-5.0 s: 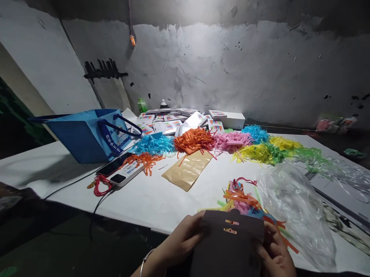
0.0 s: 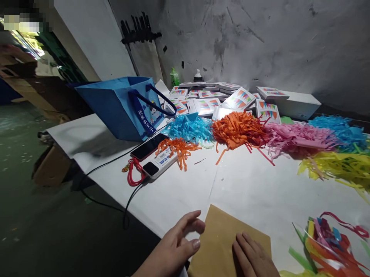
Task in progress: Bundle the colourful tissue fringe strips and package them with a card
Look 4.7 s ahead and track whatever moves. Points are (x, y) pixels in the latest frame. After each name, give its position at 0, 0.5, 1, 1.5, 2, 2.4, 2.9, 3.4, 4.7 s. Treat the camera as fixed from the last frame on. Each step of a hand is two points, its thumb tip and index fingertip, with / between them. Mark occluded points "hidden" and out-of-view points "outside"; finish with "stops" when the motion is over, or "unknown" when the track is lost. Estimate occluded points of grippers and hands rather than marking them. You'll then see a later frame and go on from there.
glossy brown sticker sheet: hidden (240, 260) outside outside (236, 274) (235, 258) (257, 234) (266, 217) (266, 217)
left hand: (197, 237)/(199, 212) (213, 254)/(212, 229) outside (229, 270)/outside (226, 260)/outside (217, 223)/(220, 250) (202, 173)/(205, 188) outside outside

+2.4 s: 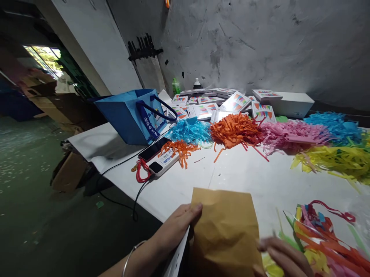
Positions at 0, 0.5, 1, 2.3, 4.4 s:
printed white packaging box: (176, 259) (177, 254) outside outside (206, 241)
glossy brown sticker sheet: (224, 233) (245, 216) (254, 203) stops
left hand: (208, 203)/(211, 227) (193, 162)/(199, 177) (218, 273)/(211, 275) outside (130, 180)/(156, 177)

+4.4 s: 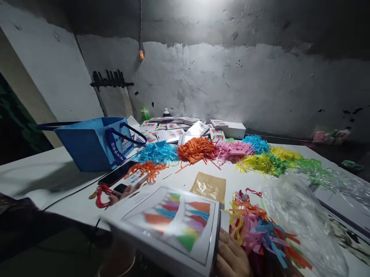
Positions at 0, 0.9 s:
printed white packaging box: (169, 224) (190, 213)
multicoloured tissue fringe bundle: (259, 229) (264, 236)
left hand: (106, 192)/(128, 190) (208, 240)/(222, 214)
right hand: (211, 249)/(199, 246) (258, 232)/(252, 209)

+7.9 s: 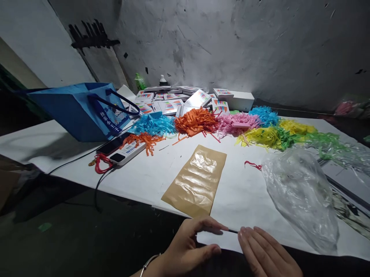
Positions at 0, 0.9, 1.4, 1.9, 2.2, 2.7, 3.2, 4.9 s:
printed white packaging box: (225, 252) (216, 249) (213, 256) (216, 262) (227, 263) (230, 268) (232, 269) (192, 269)
left hand: (221, 250)/(224, 231) (225, 273)/(226, 224) (231, 270)/(221, 214) (245, 275)/outside (255, 276)/(258, 276) outside/(259, 276) outside (166, 222)/(174, 227)

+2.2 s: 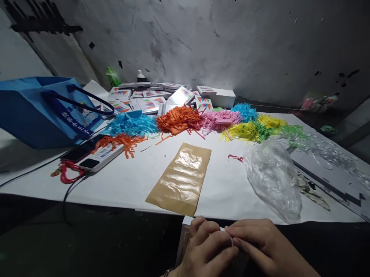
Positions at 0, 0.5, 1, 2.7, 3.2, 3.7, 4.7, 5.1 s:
printed white packaging box: (209, 248) (212, 251) (214, 252) (175, 260) (123, 247) (146, 240) (137, 251) (134, 259)
glossy brown sticker sheet: (181, 178) (181, 178) (181, 178) (181, 178) (186, 207) (191, 208) (189, 217) (181, 227)
left hand: (233, 253)/(237, 252) (234, 255)/(237, 253) (236, 259)/(238, 257) (147, 222)/(155, 226) (139, 205)/(146, 208) (168, 202)/(172, 192) (174, 222)/(188, 216) (170, 239)/(186, 230)
right hand: (232, 244)/(221, 253) (238, 250)/(219, 236) (249, 248)/(237, 239) (223, 226)/(217, 203) (198, 225)/(195, 214) (197, 212)/(195, 207) (212, 208)/(212, 200) (197, 220)/(191, 217)

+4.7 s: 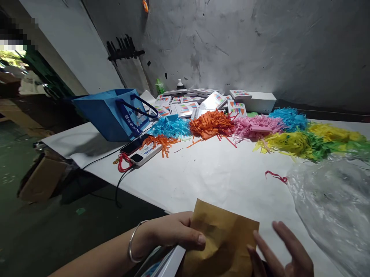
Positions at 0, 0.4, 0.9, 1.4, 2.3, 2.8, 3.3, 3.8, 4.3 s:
printed white packaging box: (166, 264) (164, 272) (164, 275) (162, 273) (168, 275) (169, 274) (149, 274) (166, 270) outside
glossy brown sticker sheet: (221, 242) (212, 253) (211, 257) (212, 259) (216, 259) (218, 259) (212, 240) (244, 243) (245, 241)
left hand: (205, 245)/(218, 238) (200, 265)/(216, 256) (198, 271)/(220, 252) (197, 268)/(217, 251) (201, 266)/(219, 246) (202, 266)/(221, 249) (192, 234)/(209, 217) (161, 179)/(177, 176) outside/(203, 273)
right hand: (249, 239)/(251, 230) (231, 250)/(225, 246) (230, 255)/(223, 245) (233, 259)/(226, 258) (239, 258)/(230, 250) (242, 270)/(228, 254) (255, 240)/(279, 207) (225, 251)/(256, 197) outside/(252, 234)

